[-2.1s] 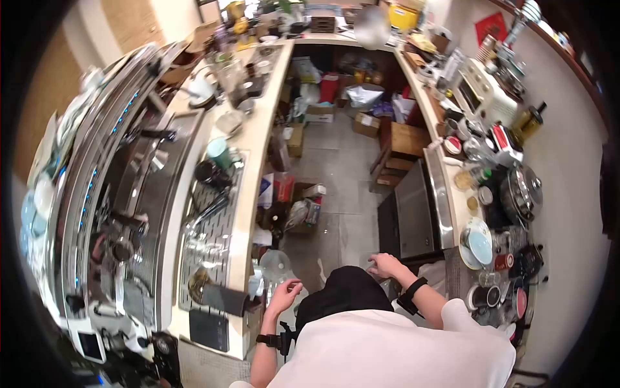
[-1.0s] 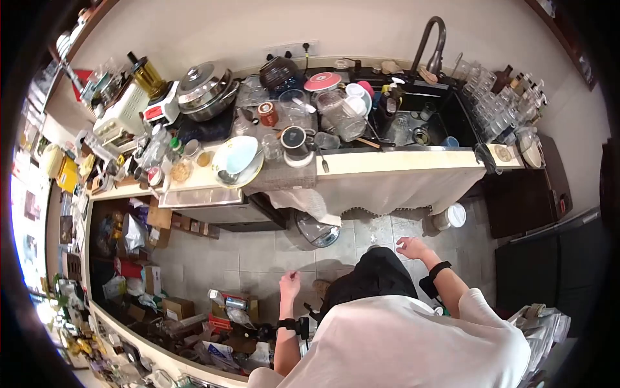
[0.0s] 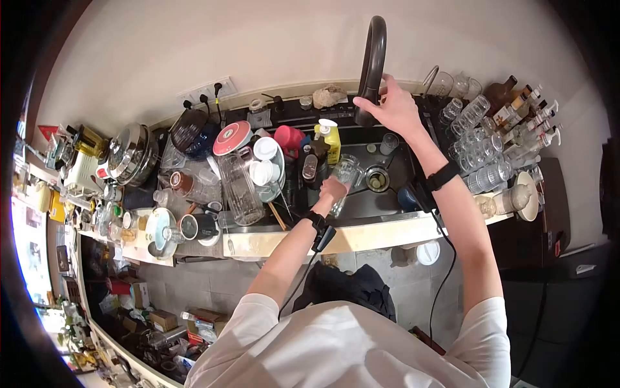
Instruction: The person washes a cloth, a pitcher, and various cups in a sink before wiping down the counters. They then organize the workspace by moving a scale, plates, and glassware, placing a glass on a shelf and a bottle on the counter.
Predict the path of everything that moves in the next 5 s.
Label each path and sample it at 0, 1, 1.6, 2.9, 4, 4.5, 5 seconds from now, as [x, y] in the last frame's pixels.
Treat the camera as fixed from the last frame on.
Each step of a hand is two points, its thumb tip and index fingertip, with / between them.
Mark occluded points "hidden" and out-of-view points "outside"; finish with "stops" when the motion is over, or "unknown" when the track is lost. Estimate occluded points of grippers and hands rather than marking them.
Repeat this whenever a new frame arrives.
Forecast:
ribbed glass pitcher: [344, 178] [361, 163] [363, 169] [362, 162] [349, 167] [349, 166] [350, 180]
dark gooseneck faucet with pull-out sprayer: [373, 66] [386, 53] [383, 60] stops
left hand: [348, 184]/[332, 181] [366, 182]/[345, 155] [364, 190]/[348, 159] [379, 163]/[371, 148] [372, 161]/[359, 138] [375, 165]/[364, 147] [368, 168]/[365, 154]
right hand: [357, 99]/[379, 79] [374, 98]/[380, 90] [353, 132]/[343, 117] [360, 145]/[358, 151] [356, 143]/[361, 147] [358, 151]/[356, 157] [353, 153]/[359, 159]

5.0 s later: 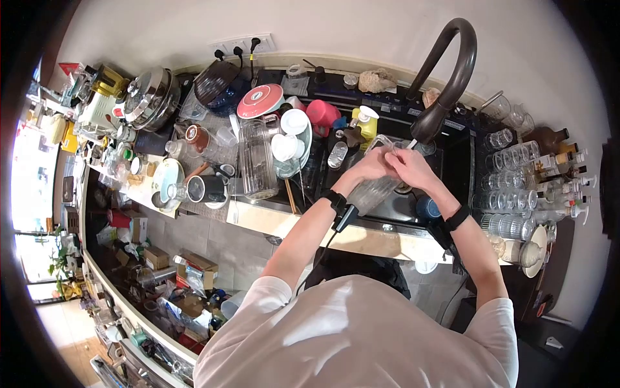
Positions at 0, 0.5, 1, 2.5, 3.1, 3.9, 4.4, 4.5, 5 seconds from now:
ribbed glass pitcher: [376, 182] [370, 171] [386, 164] [412, 189] [401, 175] [388, 178] [385, 172] stops
dark gooseneck faucet with pull-out sprayer: [457, 76] [457, 76] [457, 76] [457, 76] [457, 76] [453, 82] [451, 85] [451, 84] [439, 81]
left hand: [399, 176]/[400, 160] [403, 172]/[395, 148] [408, 176]/[395, 146] [389, 174]/[387, 186] [392, 154]/[386, 156] [399, 177]/[388, 148] [395, 180]/[385, 146] [391, 183]/[382, 144] [385, 183]/[378, 147]
right hand: [389, 157]/[392, 163] [392, 145]/[391, 154] [410, 165]/[415, 164] [430, 214]/[433, 178] [419, 198]/[417, 162] [415, 139]/[420, 115] [413, 139]/[425, 126] [411, 142]/[422, 126] [401, 137]/[416, 118]

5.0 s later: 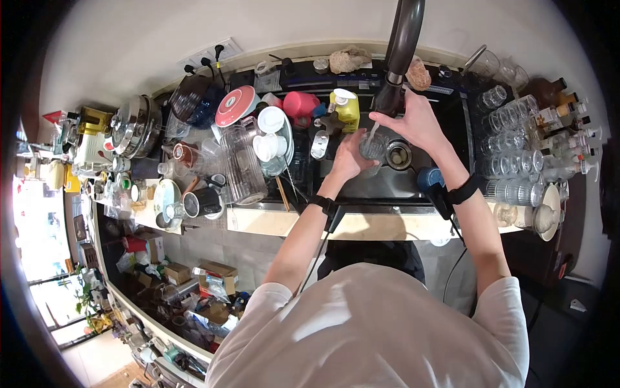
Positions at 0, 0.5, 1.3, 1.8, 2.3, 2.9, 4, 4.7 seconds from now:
ribbed glass pitcher: [371, 150] [376, 146] [369, 152] [341, 173] [343, 173] [338, 169] stops
small clear drinking glass: hidden hidden [417, 119] [405, 128] [370, 144] [372, 143] [383, 142] [386, 142]
dark gooseneck faucet with pull-out sprayer: [402, 47] [409, 57] [416, 34] stops
left hand: [375, 164]/[361, 129] [385, 155]/[369, 124] [379, 161]/[361, 133] [359, 172]/[334, 150] [377, 170]/[362, 143] [384, 126]/[383, 129] [386, 124]/[394, 132] [391, 131]/[378, 119]
right hand: [375, 115]/[390, 91] [381, 125]/[395, 102] [421, 133]/[422, 120] [411, 137]/[412, 140] [381, 157]/[381, 157] [390, 127]/[384, 130] [386, 113]/[385, 124] [397, 133]/[391, 130]

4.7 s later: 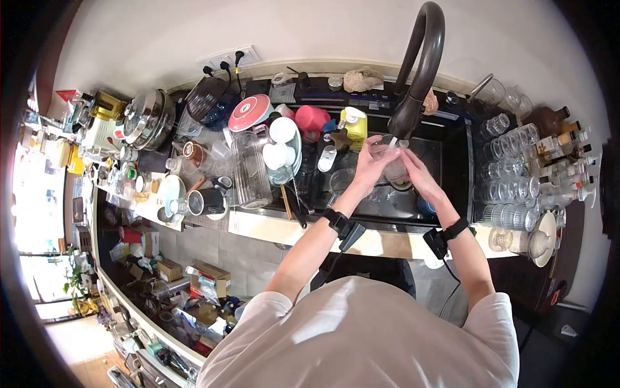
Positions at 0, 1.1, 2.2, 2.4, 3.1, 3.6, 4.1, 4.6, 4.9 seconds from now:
small clear drinking glass: [390, 162] [389, 158] [455, 183] [495, 189] [534, 223] [530, 220] [529, 219] [535, 220] [535, 220]
blue mug: [425, 207] [425, 207] [425, 207] [436, 203] [427, 202] [398, 168] [384, 162] [377, 162] [383, 164]
left hand: [396, 151]/[385, 139] [375, 142]/[381, 141] [419, 201]/[412, 191] [429, 219]/[433, 195] [429, 209]/[429, 181] [387, 158]/[398, 170] [366, 159]/[395, 163] [366, 153]/[380, 156] [360, 149]/[376, 151]
right hand: [401, 154]/[396, 150] [388, 165]/[394, 153] [462, 185]/[483, 176] [510, 189]/[527, 185] [544, 218]/[558, 216] [534, 213]/[546, 220] [532, 207]/[551, 199] [376, 138]/[376, 147] [387, 145]/[387, 152]

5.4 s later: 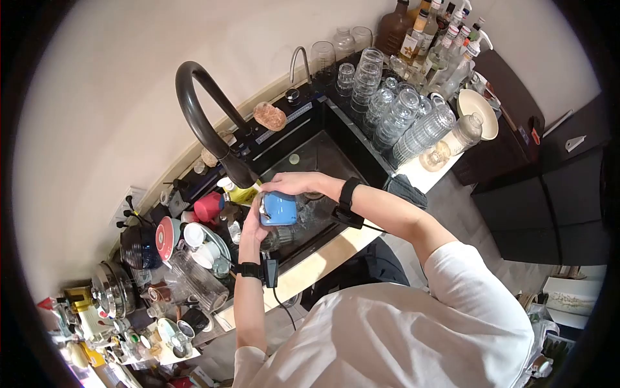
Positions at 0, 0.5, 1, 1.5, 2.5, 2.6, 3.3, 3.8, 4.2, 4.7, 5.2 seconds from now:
blue mug: [278, 209] [278, 208] [266, 215] [264, 209] [276, 199] [272, 201] [249, 228] [252, 228] [243, 222] [216, 227] [250, 205]
left hand: [255, 193]/[268, 191] [279, 204]/[257, 188] [280, 202]/[252, 188] [279, 192]/[267, 191] [270, 187]/[263, 189] [271, 186]/[263, 189] [263, 191]/[264, 207] [263, 201]/[282, 187] [259, 194]/[261, 198] [248, 198]/[267, 188] [268, 185]/[254, 189]
right hand: [259, 189]/[270, 196] [249, 200]/[259, 202] [253, 199]/[261, 196] [283, 190]/[295, 191] [281, 176]/[291, 185] [279, 178]/[291, 189] [294, 187]/[295, 197] [268, 182]/[277, 182] [255, 175]/[267, 171] [271, 200]/[266, 195] [276, 170]/[281, 183]

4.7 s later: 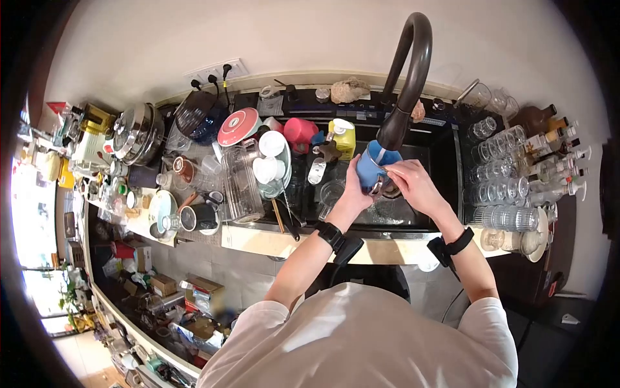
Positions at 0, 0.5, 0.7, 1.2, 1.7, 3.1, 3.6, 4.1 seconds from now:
blue mug: [378, 165] [381, 169] [379, 170] [370, 181] [371, 176] [381, 199] [262, 238] [260, 239]
left hand: [357, 154]/[377, 159] [384, 158]/[363, 151] [385, 170]/[362, 151] [348, 174]/[363, 174] [347, 173]/[368, 168] [397, 210]/[394, 177] [280, 244]/[256, 216] [272, 247]/[259, 223]
right hand: [391, 174]/[389, 167] [396, 152]/[388, 164] [397, 162]/[399, 161] [398, 135]/[397, 127] [374, 126]/[367, 109] [406, 174]/[402, 162] [383, 194]/[379, 180] [379, 210]/[380, 196]

